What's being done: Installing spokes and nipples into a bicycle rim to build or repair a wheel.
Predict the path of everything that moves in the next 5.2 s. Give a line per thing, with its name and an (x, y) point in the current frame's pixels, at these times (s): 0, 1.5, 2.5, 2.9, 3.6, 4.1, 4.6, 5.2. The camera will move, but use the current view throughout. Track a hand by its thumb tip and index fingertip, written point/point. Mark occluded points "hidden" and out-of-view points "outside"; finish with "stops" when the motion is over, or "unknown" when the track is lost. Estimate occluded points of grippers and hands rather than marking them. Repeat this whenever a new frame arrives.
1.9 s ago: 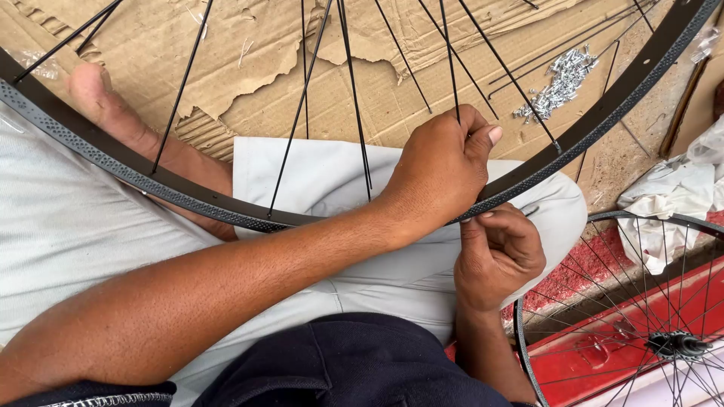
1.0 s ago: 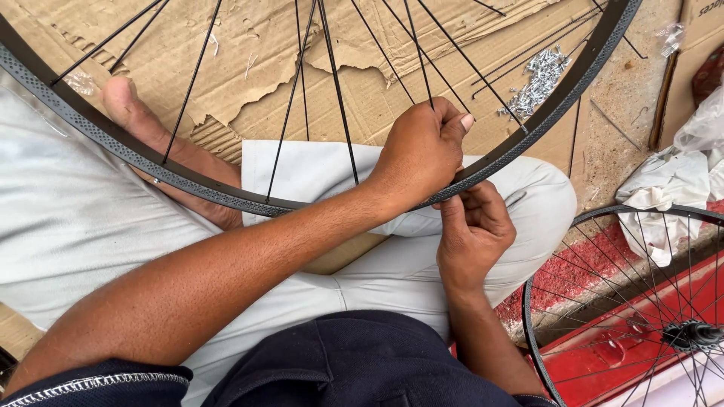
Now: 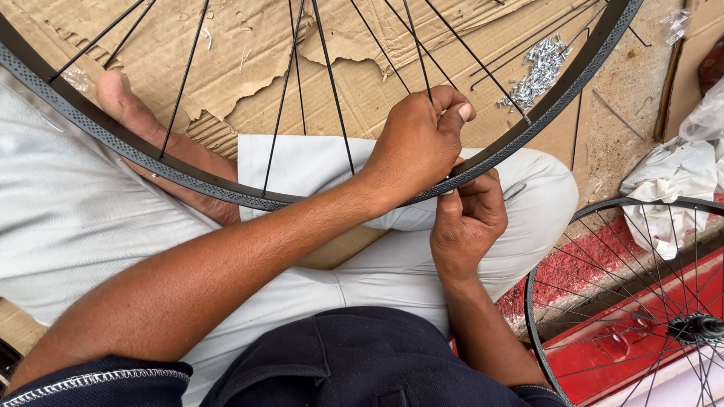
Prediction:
black bicycle wheel being laced: (317, 85) (307, 83) (308, 81) (304, 80) (305, 77) (302, 74) outside outside
black spoke: (421, 57) (416, 57) (419, 61) (416, 59) (413, 53) (410, 53) (399, 35) (391, 20)
left hand: (468, 108)/(470, 119) (469, 96)/(453, 141) (471, 97)/(438, 151) (470, 91)/(434, 153) (459, 89)/(439, 131) (463, 98)/(440, 138) (453, 156)/(438, 147) (450, 142)/(430, 133)
right hand: (446, 182)/(450, 181) (433, 184)/(446, 175) (434, 181)/(441, 178) (428, 182)/(440, 175) (436, 185)/(444, 178) (436, 178)/(444, 173) (446, 179)/(451, 163) (438, 172)/(441, 160)

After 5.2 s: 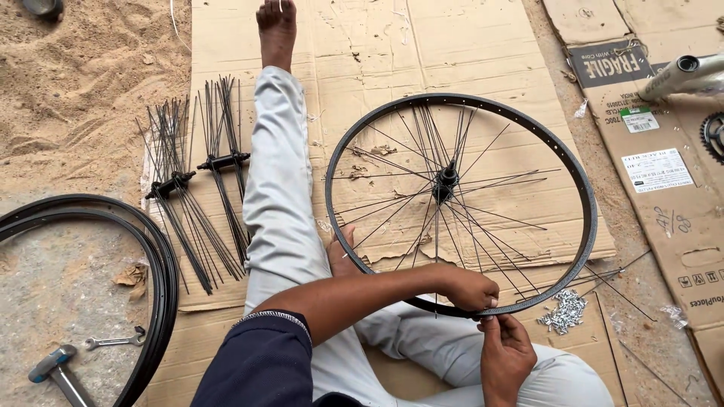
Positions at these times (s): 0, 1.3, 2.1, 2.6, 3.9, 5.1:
black bicycle wheel being laced: (458, 203) (453, 209) (451, 205) (446, 205) (435, 215) (435, 247)
black spoke: hidden hidden hidden hidden (464, 233) (477, 244)
left hand: (502, 303)/(491, 303) (492, 306)/(466, 318) (403, 288)/(409, 285) (376, 263)/(391, 259) (486, 247)/(490, 254) (499, 273)/(499, 284)
right hand: (493, 317)/(495, 312) (485, 326)/(487, 321) (448, 314)/(443, 299) (398, 299)/(401, 288) (549, 292)/(545, 285) (509, 303)/(517, 297)

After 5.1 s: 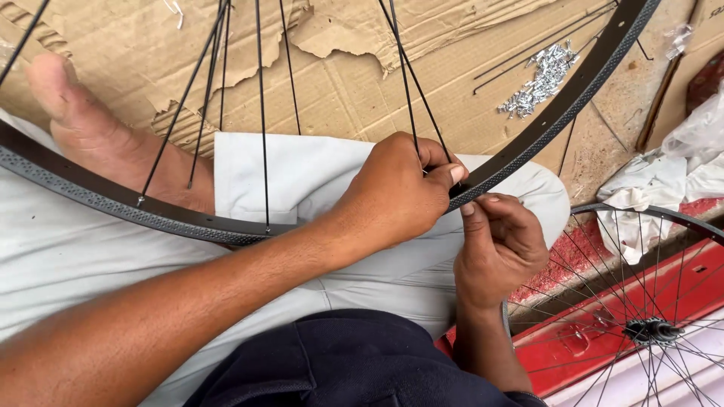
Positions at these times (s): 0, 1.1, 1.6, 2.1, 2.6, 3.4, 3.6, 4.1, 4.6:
black bicycle wheel being laced: (305, 102) (331, 103) (307, 104) (302, 114) (333, 121) (278, 98) (279, 86) (292, 77) (296, 72)
black spoke: (414, 79) (403, 87) (398, 97) (408, 104) (400, 109) (445, 94) (475, 64) (451, 30) (466, 29)
black spoke: (406, 85) (408, 91) (399, 102) (408, 110) (402, 115) (382, 95) (408, 71) (418, 42) (421, 40)
silver spoke nipple: hidden hidden hidden hidden hidden (620, 179) (469, 230) (466, 200) hidden
left hand: (460, 171)/(455, 187) (476, 194)/(447, 203) (465, 201)/(450, 199) (478, 205)/(458, 206) (471, 208)/(450, 213) (450, 167)/(416, 196) (483, 134)/(452, 173) (484, 138)/(455, 169) (481, 133)/(459, 156)
right hand: (467, 204)/(484, 199) (623, 321)/(609, 287) unknown

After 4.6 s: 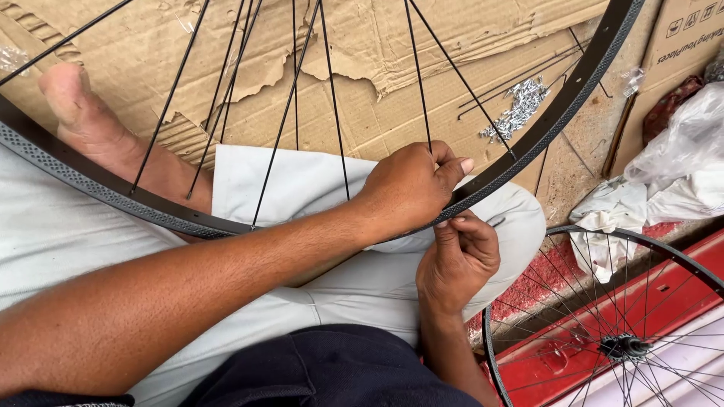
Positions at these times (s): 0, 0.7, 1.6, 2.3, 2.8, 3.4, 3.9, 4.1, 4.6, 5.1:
black bicycle wheel being laced: (305, 102) (303, 97) (300, 79) (322, 63) (317, 29) (319, 39) (344, 36) (349, 13) outside (323, 8)
black spoke: (459, 75) (459, 76) (466, 75) (465, 76) (443, 88) hidden hidden hidden hidden hidden
black spoke: (420, 81) (421, 82) (420, 82) (422, 78) (401, 77) hidden hidden hidden hidden hidden
left hand: (471, 164)/(450, 183) (469, 168)/(451, 185) (458, 208)/(433, 194) (458, 207)/(435, 198) (455, 205)/(417, 213) (235, 229)/(243, 219) (341, 73)/(348, 46) (349, 89)/(352, 65) outside unknown
right hand: (443, 223)/(457, 223) (440, 219)/(456, 222) (443, 218)/(453, 210) (444, 220)/(450, 210) (458, 238)/(467, 229) (337, 246)/(327, 224) (302, 205)/(300, 191) outside (405, 136)/(406, 135) (317, 159)/(309, 153)

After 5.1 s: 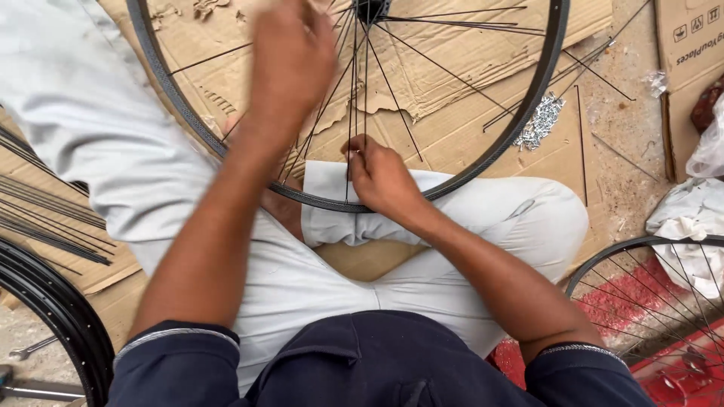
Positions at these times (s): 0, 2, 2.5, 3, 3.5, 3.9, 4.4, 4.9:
black bicycle wheel being laced: (353, 54) (351, 56) (322, 69) (354, 89) (352, 117) (346, 123) (358, 111) (355, 111)
black spoke: hidden hidden (407, 86) (429, 99) (435, 108) (436, 105) (430, 91) (429, 87)
black spoke: hidden hidden (386, 90) (409, 104) (417, 112) (422, 112) (422, 92) (424, 89)
silver spoke nipple: hidden hidden hidden hidden hidden (601, 124) (478, 175) (466, 154)
right hand: (359, 150)/(354, 149) outside (460, 176)/(446, 167) (551, 87)/(556, 84) (547, 104)/(547, 99) (596, 131)/(607, 115) (480, 178)/(484, 173) (472, 165)/(485, 160)

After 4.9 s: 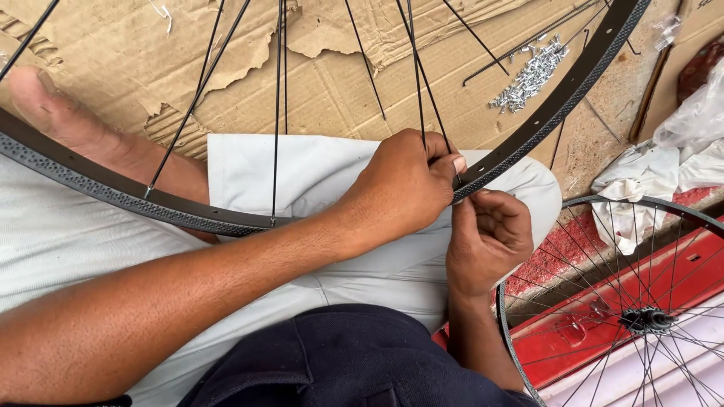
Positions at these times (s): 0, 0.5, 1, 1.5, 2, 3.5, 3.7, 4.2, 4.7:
black bicycle wheel being laced: (305, 99) (307, 94) (309, 93) (325, 103) (351, 118) (354, 72) (350, 72) (343, 67) (341, 65)
black spoke: (428, 86) (427, 79) (434, 83) (421, 93) (433, 103) (521, 57) (515, 53) (510, 47) (508, 48)
black spoke: (419, 86) (418, 82) (426, 85) (419, 100) (434, 114) (465, 59) (457, 57) (452, 52) (450, 53)
silver spoke nipple: (459, 181) (461, 180) hidden hidden hidden (565, 133) (561, 126) (560, 124) (555, 123)
left hand: (459, 158)/(452, 179) (464, 162)/(456, 185) (468, 175)/(461, 180) (463, 180)/(450, 178) (485, 185)/(468, 186) (500, 147)/(510, 149) (500, 144)/(512, 148) (499, 145)/(509, 146) (498, 144)/(505, 145)
right hand: (464, 197)/(484, 195) (467, 196)/(487, 197) (464, 189)/(470, 183) (576, 150)/(580, 142) (524, 131)/(525, 121) (473, 199)/(499, 200) (480, 194)/(505, 200) (476, 195)/(499, 202) (475, 190)/(498, 194)

